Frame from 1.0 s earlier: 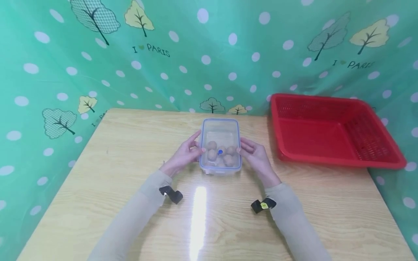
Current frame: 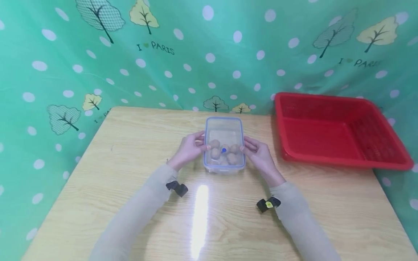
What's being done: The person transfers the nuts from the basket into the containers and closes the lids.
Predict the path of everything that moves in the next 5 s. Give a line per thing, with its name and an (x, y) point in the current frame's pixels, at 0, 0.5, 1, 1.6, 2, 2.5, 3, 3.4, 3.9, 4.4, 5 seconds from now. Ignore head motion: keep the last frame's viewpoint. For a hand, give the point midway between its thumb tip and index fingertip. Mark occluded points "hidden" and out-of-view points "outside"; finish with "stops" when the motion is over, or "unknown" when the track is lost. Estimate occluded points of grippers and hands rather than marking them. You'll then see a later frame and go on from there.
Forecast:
clear plastic container with blue-rimmed lid and nuts inside: (224, 144) (224, 143) (224, 143) (224, 148) (220, 154) (218, 155) (217, 156) (217, 151) (217, 150) stops
left hand: (205, 139) (206, 139) (206, 140) (196, 139) (198, 133) (194, 137) (191, 145) stops
right hand: (241, 142) (242, 144) (241, 144) (240, 140) (241, 141) (244, 159) (242, 168) (242, 152) (243, 149) (244, 149) unknown

